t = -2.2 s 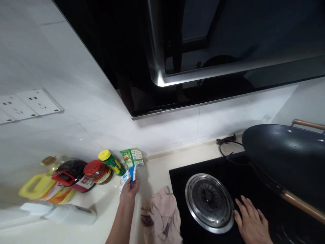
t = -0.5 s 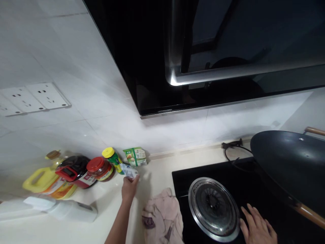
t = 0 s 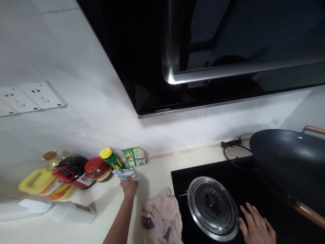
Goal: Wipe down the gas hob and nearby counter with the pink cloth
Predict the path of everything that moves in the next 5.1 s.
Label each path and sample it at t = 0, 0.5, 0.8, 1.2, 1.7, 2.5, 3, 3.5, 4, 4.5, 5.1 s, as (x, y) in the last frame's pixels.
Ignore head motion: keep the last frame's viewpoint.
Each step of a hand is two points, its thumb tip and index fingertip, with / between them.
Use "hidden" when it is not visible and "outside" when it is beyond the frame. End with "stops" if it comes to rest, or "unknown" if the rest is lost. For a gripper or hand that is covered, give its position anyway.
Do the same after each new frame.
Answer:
pink cloth: (161, 218) (161, 218) (161, 218) (161, 218) (162, 210) (210, 168) (180, 184) (180, 237) (171, 174) (206, 165) (236, 186)
right hand: (242, 222)/(241, 209) (242, 222)/(241, 208) (242, 222)/(241, 209) (242, 222)/(240, 209) (241, 221)/(240, 207) (240, 218)/(238, 206) (240, 218)/(238, 205) (240, 219)/(239, 206) (239, 217)/(238, 205) (239, 215)/(238, 205) (250, 223)/(251, 217)

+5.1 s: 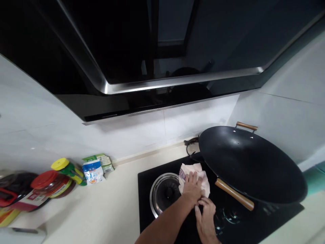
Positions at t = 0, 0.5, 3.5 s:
pink cloth: (194, 179) (192, 212) (213, 196)
left hand: (203, 189)/(201, 177) (209, 226)/(211, 204) outside
right hand: (196, 207)/(198, 203) (188, 202)/(188, 198) (213, 200)/(210, 188)

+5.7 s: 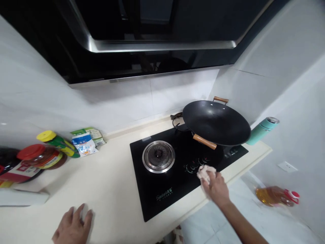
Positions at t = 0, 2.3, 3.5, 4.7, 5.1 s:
pink cloth: (206, 176) (225, 168) (160, 197) (178, 163) (138, 216)
right hand: (204, 178)/(206, 172) (224, 167)/(229, 163) (175, 185)/(173, 178) (171, 167)/(176, 160) (141, 237)/(137, 222)

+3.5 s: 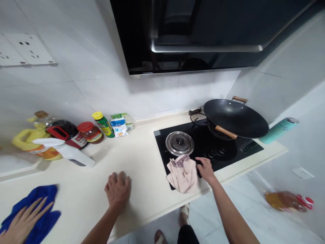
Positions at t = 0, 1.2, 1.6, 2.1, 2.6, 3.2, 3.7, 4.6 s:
pink cloth: (182, 173) (197, 150) (165, 185) (217, 169) (150, 207) (148, 209) (163, 193) (120, 224)
left hand: (126, 178)/(123, 174) (125, 177)/(120, 174) (126, 177)/(121, 173) (126, 178)/(122, 174) (125, 187)/(125, 180) (122, 227)/(123, 215) (183, 205)/(173, 185) (127, 241)/(122, 222)
right hand: (197, 165)/(194, 160) (191, 153)/(194, 148) (169, 200)/(165, 189) (213, 175)/(217, 172) (148, 231)/(147, 214) (176, 185)/(171, 182) (185, 178)/(186, 170) (185, 178)/(185, 170)

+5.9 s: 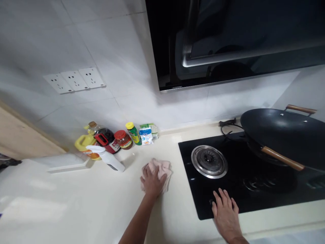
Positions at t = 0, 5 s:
pink cloth: (158, 174) (169, 147)
left hand: (166, 178)/(160, 169) (174, 151)/(171, 146)

